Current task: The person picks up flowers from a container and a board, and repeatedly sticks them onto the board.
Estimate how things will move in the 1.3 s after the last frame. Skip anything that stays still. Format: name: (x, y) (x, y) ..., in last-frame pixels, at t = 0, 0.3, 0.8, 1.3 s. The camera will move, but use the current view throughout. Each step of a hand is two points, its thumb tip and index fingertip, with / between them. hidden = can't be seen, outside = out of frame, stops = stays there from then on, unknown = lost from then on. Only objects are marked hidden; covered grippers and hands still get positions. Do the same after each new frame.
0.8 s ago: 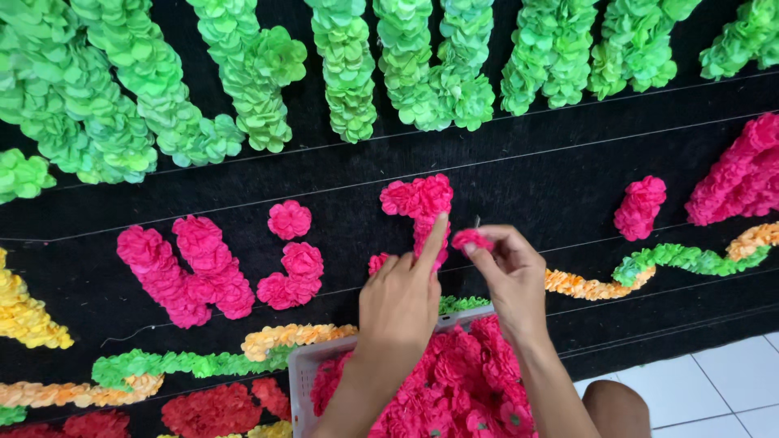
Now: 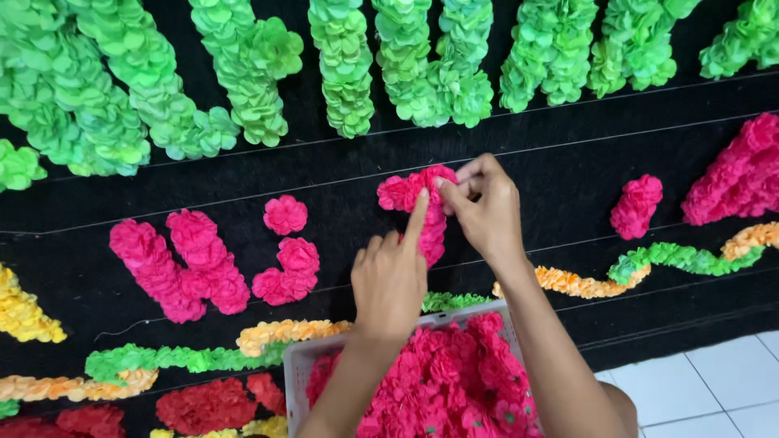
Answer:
white plastic basket of pink flowers: (416, 383) (416, 383) (416, 383) (430, 393)
left hand: (417, 256)/(425, 198) (402, 248)/(411, 189) (414, 270)/(399, 207) (315, 429)/(306, 425)
right hand: (436, 186)/(449, 182) (456, 183)/(459, 223) (491, 248)/(485, 297) (534, 395)/(534, 368)

